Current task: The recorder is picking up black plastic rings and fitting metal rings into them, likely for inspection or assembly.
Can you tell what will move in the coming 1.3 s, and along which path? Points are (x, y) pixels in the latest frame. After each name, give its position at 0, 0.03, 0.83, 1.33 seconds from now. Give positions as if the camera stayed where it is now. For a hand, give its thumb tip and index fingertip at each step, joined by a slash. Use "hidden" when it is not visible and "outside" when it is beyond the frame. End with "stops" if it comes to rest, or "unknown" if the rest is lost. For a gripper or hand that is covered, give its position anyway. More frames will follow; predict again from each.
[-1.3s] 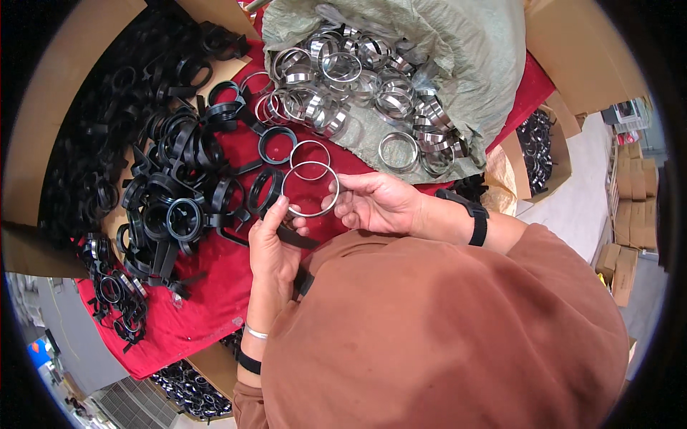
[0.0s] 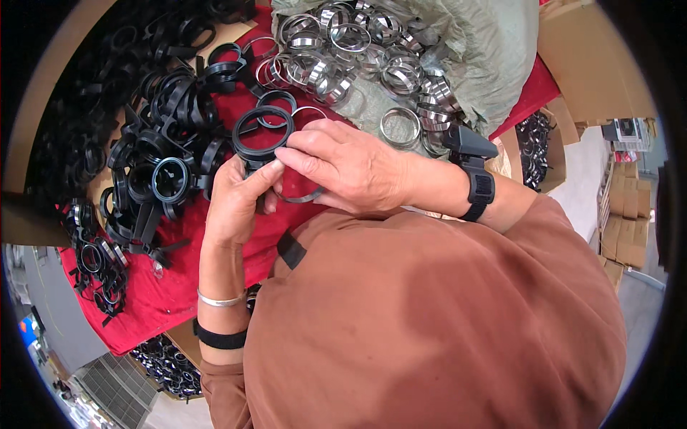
shiny metal ring: (299, 182) (299, 181) (286, 155) (299, 175)
black plastic ring with handle: (263, 134) (262, 134) (282, 158) (297, 179)
left hand: (278, 160)/(278, 161) (277, 160)/(278, 160) (249, 163)/(273, 144) (275, 185)/(290, 181)
right hand: (323, 190)/(287, 158) (323, 190)/(287, 159) (298, 184)/(278, 118) (285, 117)/(299, 153)

